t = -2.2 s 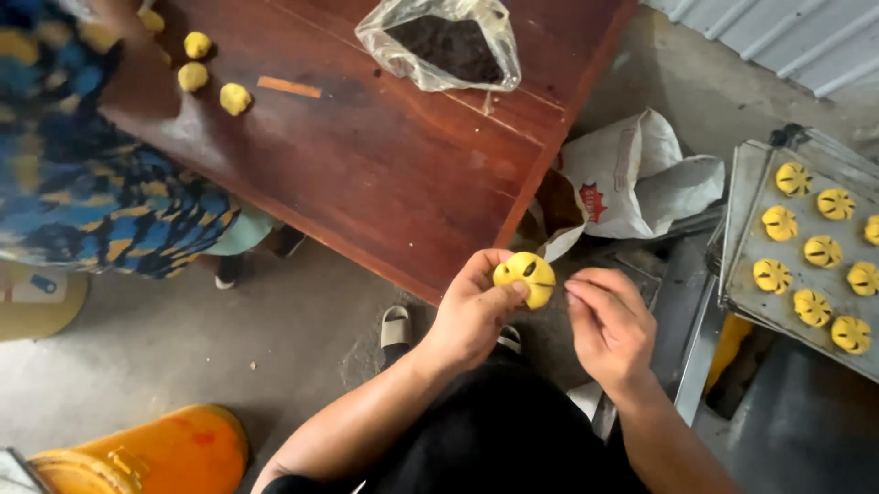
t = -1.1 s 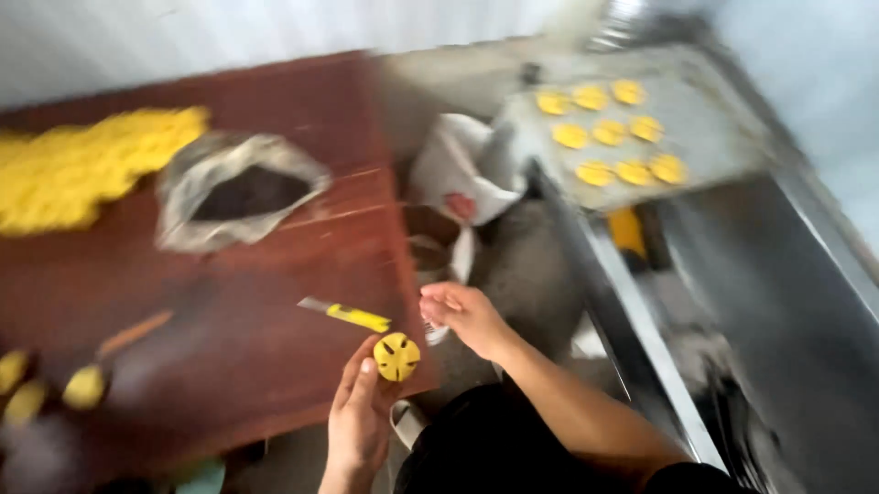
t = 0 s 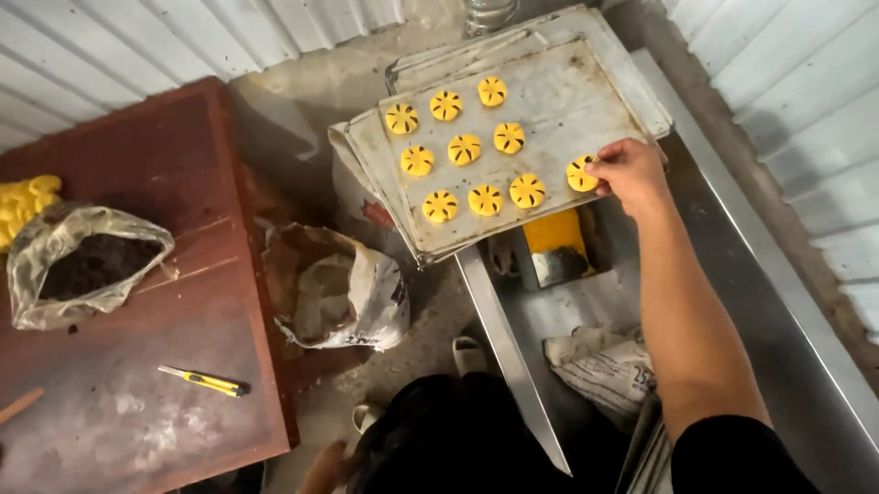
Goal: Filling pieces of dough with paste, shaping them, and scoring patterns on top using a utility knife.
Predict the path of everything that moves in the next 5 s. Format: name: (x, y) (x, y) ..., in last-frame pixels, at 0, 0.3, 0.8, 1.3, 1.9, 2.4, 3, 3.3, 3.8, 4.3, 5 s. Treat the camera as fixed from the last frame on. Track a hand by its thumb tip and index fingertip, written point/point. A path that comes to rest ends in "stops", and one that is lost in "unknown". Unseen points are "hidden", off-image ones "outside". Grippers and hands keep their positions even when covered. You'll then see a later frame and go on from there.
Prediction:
scored yellow pastry: (584, 174) (566, 175) (579, 204) hidden hidden hidden hidden hidden hidden hidden hidden
left hand: (366, 447)/(354, 448) (356, 454)/(340, 450) (373, 422)/(374, 415) (337, 483)/(331, 478) (180, 467)/(185, 454) (220, 439)/(205, 428) (204, 429)/(171, 409) (139, 375)/(114, 348) outside outside outside
right hand: (590, 168)/(599, 161) (573, 173)/(578, 165) (452, 271)/(456, 268) (288, 373)/(283, 360) (240, 396)/(236, 356) (244, 361)/(241, 342) (236, 362)/(242, 349) (216, 366)/(222, 340) (197, 361)/(209, 342) (181, 363)/(190, 341) (161, 366)/(168, 347)

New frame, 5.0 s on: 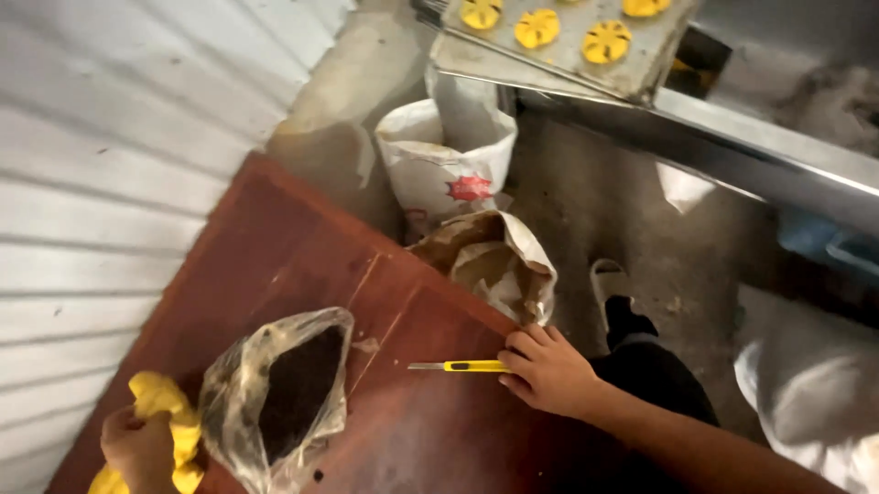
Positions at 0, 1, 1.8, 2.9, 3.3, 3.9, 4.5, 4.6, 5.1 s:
yellow utility knife: (464, 366) (464, 366) (464, 366) (464, 366) (483, 352) (533, 331) (482, 304) (477, 308) (476, 344)
yellow dough piece: (159, 398) (426, 428) (426, 428) (426, 428) (426, 428) (426, 428) (426, 428) (426, 428) (451, 371)
small yellow dough piece: (183, 439) (448, 443) (448, 443) (448, 443) (448, 443) (448, 443) (448, 443) (448, 443) (467, 426)
clump of yellow dough balls: hidden (163, 407) (166, 426) outside outside (531, 420) (569, 427) stops
left hand: (160, 414)/(137, 409) (361, 433)/(349, 403) (203, 420)/(179, 360) outside outside (564, 375)/(515, 349) (531, 440)/(497, 446) (502, 416)/(466, 425) (449, 366)/(447, 370)
right hand: (507, 381)/(501, 359) (510, 355)/(507, 333) (497, 363)/(492, 343) (496, 357)/(495, 341) (521, 338)/(522, 331) (542, 295)/(544, 288) (492, 265)/(491, 249) (500, 265)/(498, 251) (512, 244)/(501, 233)

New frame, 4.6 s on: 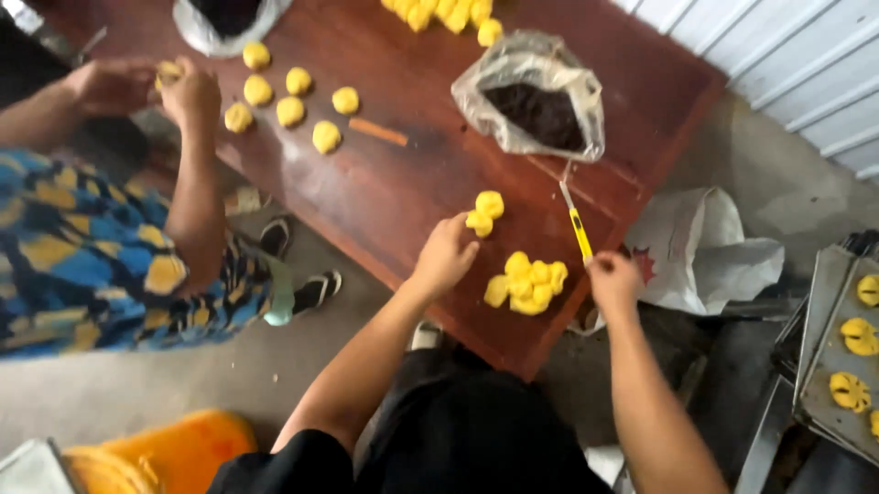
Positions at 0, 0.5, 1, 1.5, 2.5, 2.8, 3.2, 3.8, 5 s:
yellow dough piece: (489, 206) (510, 208) (527, 211) (451, 277) (415, 367) (422, 369) (567, 279) (617, 282) (507, 382)
small yellow dough piece: (479, 222) (503, 223) (529, 224) (537, 220) (487, 258) stops
lump of dark paste: hidden hidden hidden hidden hidden (584, 116) (632, 191) (621, 282) (501, 369)
left hand: (478, 247)/(469, 217) (508, 208)/(501, 207) (535, 206)/(531, 198) (451, 271)/(455, 266) (408, 365)/(414, 357) (416, 365)/(424, 356) (560, 279)/(553, 262) (617, 285)/(601, 261) (523, 395)/(494, 353)
right hand: (589, 260)/(599, 260) (621, 268)/(629, 260) (535, 230)/(542, 194) (533, 232)/(531, 214) (568, 134)/(573, 134) (579, 120)/(582, 112) (641, 197)/(645, 175) (614, 294)/(632, 288) (525, 379)/(498, 331)

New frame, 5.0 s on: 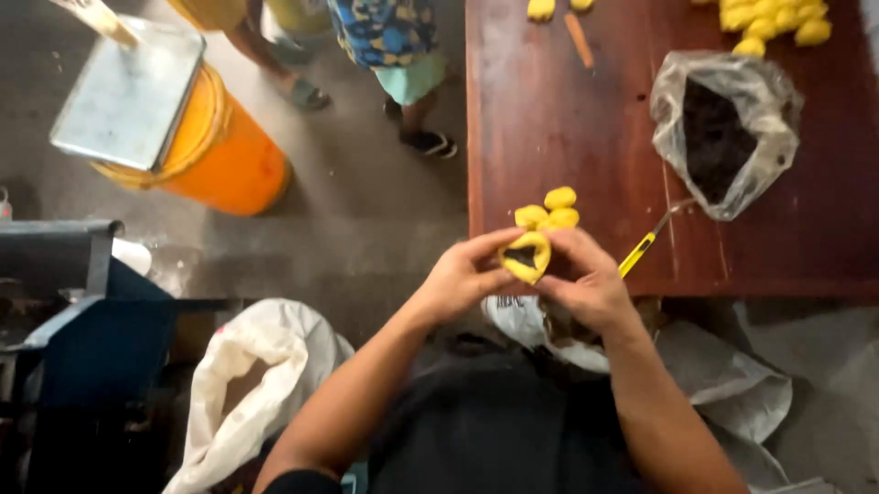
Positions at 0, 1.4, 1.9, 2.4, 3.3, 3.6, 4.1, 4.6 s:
yellow utility knife: (640, 250) (640, 250) (640, 250) (640, 250) (637, 248) (645, 243) (664, 268) (621, 310)
yellow dough piece: (525, 257) (518, 276) (509, 272) (518, 270) (505, 286) (498, 287) (508, 284) (503, 191)
left hand: (523, 284)/(530, 234) (515, 288)/(517, 282) (508, 284)/(502, 262) (509, 282)/(508, 272) (511, 311)/(507, 286) (512, 333)/(509, 287) (506, 285)/(509, 263) (506, 199)/(496, 177)
right hand: (528, 283)/(544, 229) (522, 294)/(520, 277) (520, 284)/(515, 269) (532, 278)/(530, 269) (636, 239)/(672, 229) (636, 241)/(660, 228) (665, 247)/(676, 239) (623, 278)/(626, 269)

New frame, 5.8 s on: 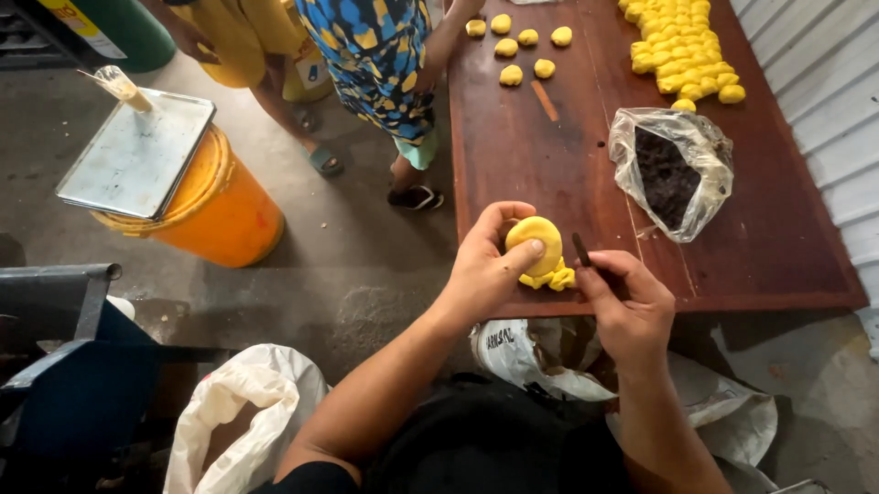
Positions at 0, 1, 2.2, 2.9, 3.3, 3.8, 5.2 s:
yellow utility knife: (591, 268) (606, 282) (591, 292) hidden hidden hidden hidden
yellow dough piece: (533, 246) (536, 253) (549, 284) (551, 283) (555, 284) (559, 290) (570, 303)
left hand: (540, 246)/(529, 208) (542, 252)/(527, 226) (551, 281)/(542, 246) (551, 283)/(541, 254) (557, 290)/(553, 264) (561, 297)/(554, 255) (572, 311)/(570, 282)
right hand: (578, 272)/(590, 261) (586, 280)/(595, 273) (584, 286)/(582, 288) (583, 290)/(586, 289) (605, 297)/(611, 294) (586, 289)/(588, 290) (596, 296)/(599, 294)

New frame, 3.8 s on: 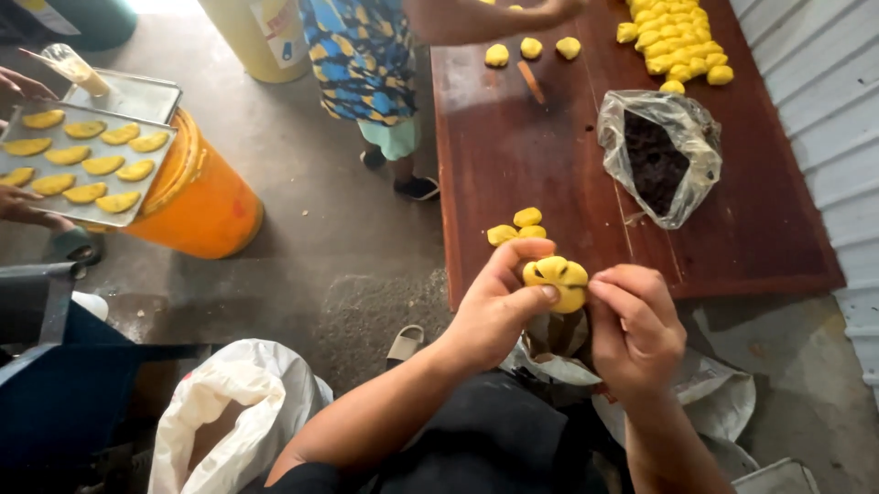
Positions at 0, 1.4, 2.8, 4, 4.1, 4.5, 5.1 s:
yellow utility knife: hidden hidden (613, 280) (599, 228) stops
yellow dough piece: (555, 284) (565, 297) (549, 286) (538, 287) (560, 306) (605, 438) outside
left hand: (557, 292)/(550, 249) (567, 305)/(564, 275) (515, 255)/(532, 242) (529, 251)/(554, 255) (547, 277)/(568, 288) (614, 412)/(629, 408) outside/(651, 481)
right hand: (584, 284)/(586, 285) (593, 291)/(596, 289) (612, 256)/(619, 248) (602, 352)/(610, 337) (604, 381)/(617, 366) (592, 444)/(626, 444) outside

